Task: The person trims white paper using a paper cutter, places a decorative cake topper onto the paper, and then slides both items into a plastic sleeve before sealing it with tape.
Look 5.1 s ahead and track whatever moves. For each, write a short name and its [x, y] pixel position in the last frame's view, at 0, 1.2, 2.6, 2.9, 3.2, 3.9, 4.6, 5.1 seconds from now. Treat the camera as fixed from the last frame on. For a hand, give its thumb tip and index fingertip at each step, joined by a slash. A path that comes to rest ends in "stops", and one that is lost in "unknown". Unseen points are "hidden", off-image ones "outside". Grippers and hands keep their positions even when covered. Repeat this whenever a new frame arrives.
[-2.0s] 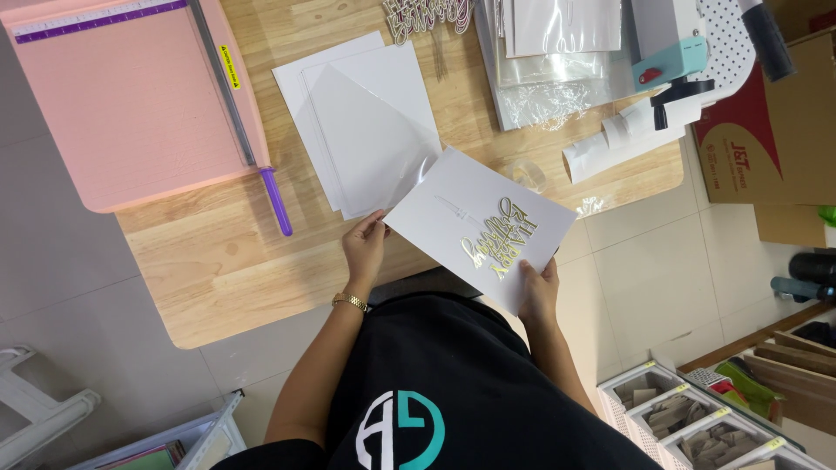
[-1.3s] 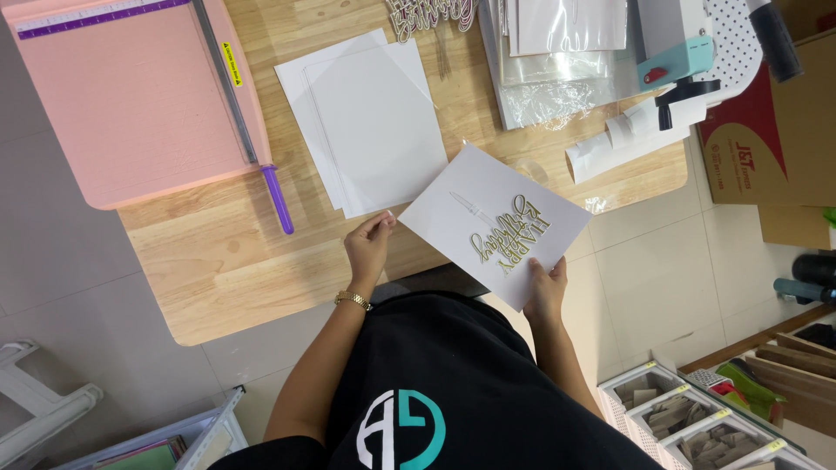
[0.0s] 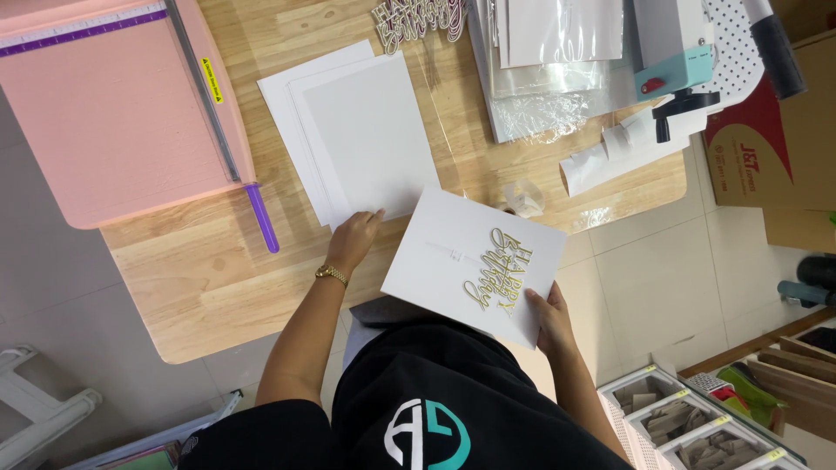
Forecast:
white card with gold Happy Birthday topper and brown back: [474, 265] [472, 261] [467, 258] [467, 257] [461, 251] [441, 240] [401, 232] [403, 279]
clear plastic sleeve: [379, 141] [368, 152] [367, 148] [367, 149] [368, 150] [366, 149] [356, 169] [379, 215]
left hand: [376, 226]/[381, 215] [377, 246]/[379, 238] [384, 244]/[376, 237] [382, 244]/[379, 239] [385, 243]/[369, 236] [391, 235]/[387, 230] [345, 217]/[325, 208] [354, 235]/[348, 213]
right hand: [523, 288]/[532, 269] [511, 296]/[526, 287] [505, 293]/[517, 286] [505, 291]/[516, 285] [495, 286]/[506, 279] [468, 279]/[477, 274] [530, 224]/[512, 217] [456, 163]/[440, 174]

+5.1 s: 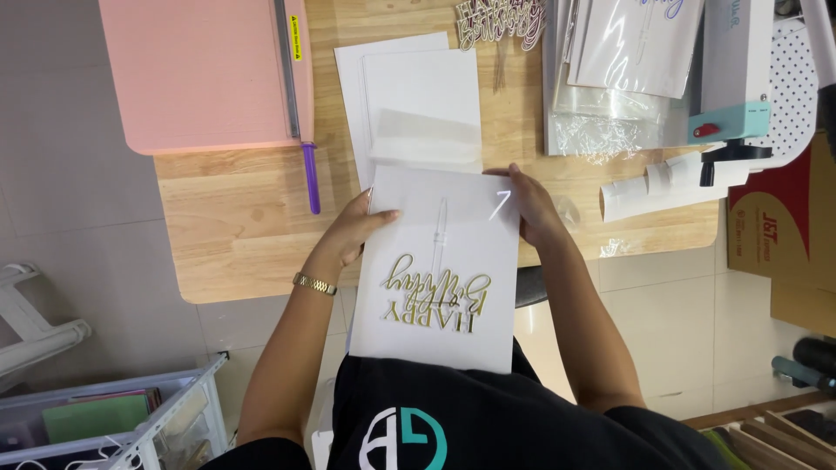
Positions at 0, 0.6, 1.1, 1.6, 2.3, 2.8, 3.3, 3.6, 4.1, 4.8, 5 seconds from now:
white card with gold Happy Birthday topper and brown back: [436, 265] [443, 260] [443, 250] [439, 261] [423, 289] [426, 240] [447, 229] [430, 224] [422, 199] stops
clear plastic sleeve: [434, 196] [446, 236] [447, 217] [439, 257] [424, 293] [427, 239] [447, 226] [430, 223] [425, 195] stops
left hand: [400, 213]/[396, 192] [392, 249]/[390, 239] [356, 279]/[378, 288] [355, 336]/[379, 357] [378, 341]/[397, 344] [392, 234]/[361, 161] [397, 220]/[396, 203] [391, 200]/[398, 191] [376, 142]/[382, 138] [369, 132]/[375, 129] [370, 134]/[375, 133]
right hand: [512, 164]/[491, 172] [519, 230]/[502, 242] [519, 268]/[496, 279] [516, 320]/[494, 332] [509, 325]/[517, 296] [496, 246]/[496, 240] [520, 229]/[522, 215] [515, 212]/[512, 205] [491, 150]/[487, 145] [465, 134]/[463, 132] [465, 134]/[465, 136]

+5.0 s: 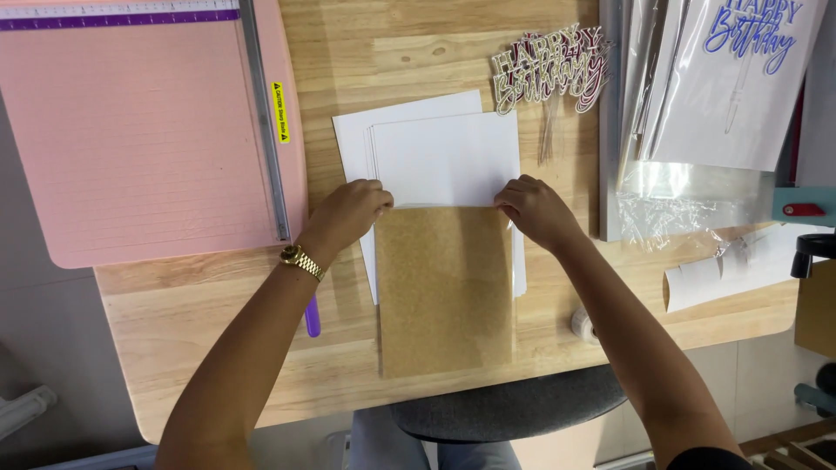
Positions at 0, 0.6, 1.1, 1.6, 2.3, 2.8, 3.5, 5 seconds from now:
left hand: [379, 215]/[385, 211] [374, 238]/[398, 202] [378, 235]/[392, 216] [385, 248]/[394, 221] [440, 258]/[425, 215] [452, 258]/[446, 219] stops
right hand: [499, 205]/[498, 207] [486, 232]/[482, 204] [491, 235]/[481, 215] [459, 264]/[471, 217] [457, 262]/[471, 218] [459, 260]/[473, 219] [670, 345]/[675, 336] [629, 318]/[624, 313]

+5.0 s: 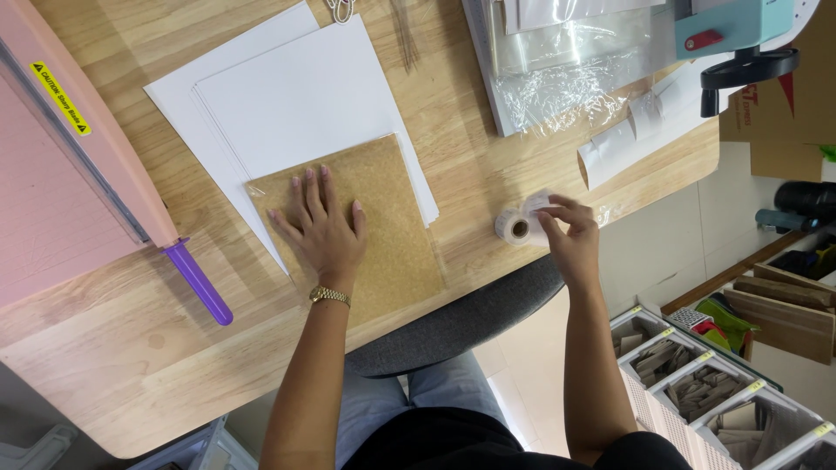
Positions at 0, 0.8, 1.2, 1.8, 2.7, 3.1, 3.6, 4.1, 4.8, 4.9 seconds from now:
small white sticker label: hidden hidden hidden hidden [516, 237] [416, 206] [335, 159] [332, 170] stops
left hand: [353, 204]/[325, 169] [354, 205]/[326, 170] [353, 200]/[324, 168] [356, 204]/[327, 169] [355, 204]/[326, 169] [355, 203]/[325, 170] [353, 204]/[325, 171] [348, 205]/[312, 176] stops
right hand: [541, 215]/[537, 211] [595, 210]/[597, 207] [692, 198]/[677, 211] [515, 244]/[514, 246] [515, 237]/[526, 252] [409, 205]/[414, 198] [339, 156]/[343, 154] [333, 171]/[338, 167] [321, 173]/[328, 169] [323, 173]/[349, 155]

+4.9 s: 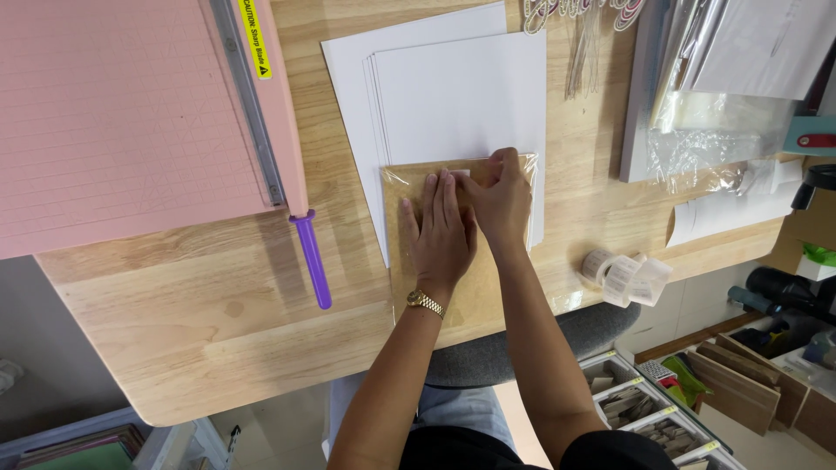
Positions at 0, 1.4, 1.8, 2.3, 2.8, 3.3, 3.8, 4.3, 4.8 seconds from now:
white card with gold Happy Birthday topper and brown back: [460, 248] [460, 248] [459, 263] [470, 272] [478, 268] [489, 268] [638, 276] outside outside
clear plastic sleeve: [460, 248] [460, 248] [459, 263] [470, 271] [478, 268] [489, 267] [636, 275] outside outside
small white sticker label: [460, 174] [457, 177] [454, 181] [468, 190] [485, 190] [483, 196] hidden hidden hidden
left hand: [466, 209]/[450, 176] [445, 212]/[411, 170] [442, 215]/[404, 177] [445, 319]/[430, 279] [453, 322]/[461, 280] [514, 304]/[481, 271] [646, 312]/[588, 271] [826, 30]/outside [612, 84]/[600, 43]
right hand: [458, 176]/[488, 164] [475, 196]/[487, 159] [507, 238]/[552, 208] [526, 281]/[542, 276] [507, 302]/[547, 283] [519, 289]/[536, 275] [665, 390]/[650, 341] unknown

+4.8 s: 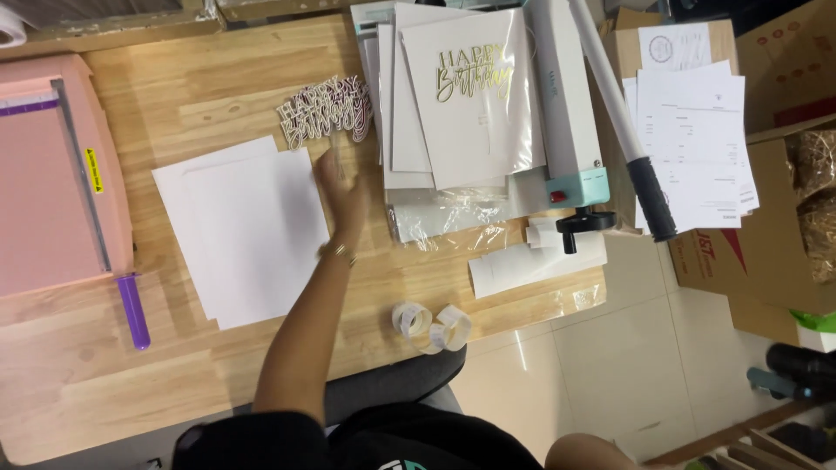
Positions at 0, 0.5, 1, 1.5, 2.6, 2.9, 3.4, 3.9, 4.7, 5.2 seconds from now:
white paper sheet: [256, 238] [266, 230] [261, 234] [146, 280] outside outside outside outside stops
pink paper cutter blade arm with purple handle: [99, 189] [99, 189] [99, 189] [99, 189] [121, 180] [63, 173] outside outside outside outside
left hand: [359, 170]/[328, 146] [263, 298]/[209, 285] [237, 303]/[227, 302] [77, 336]/[72, 307] outside outside outside outside stops

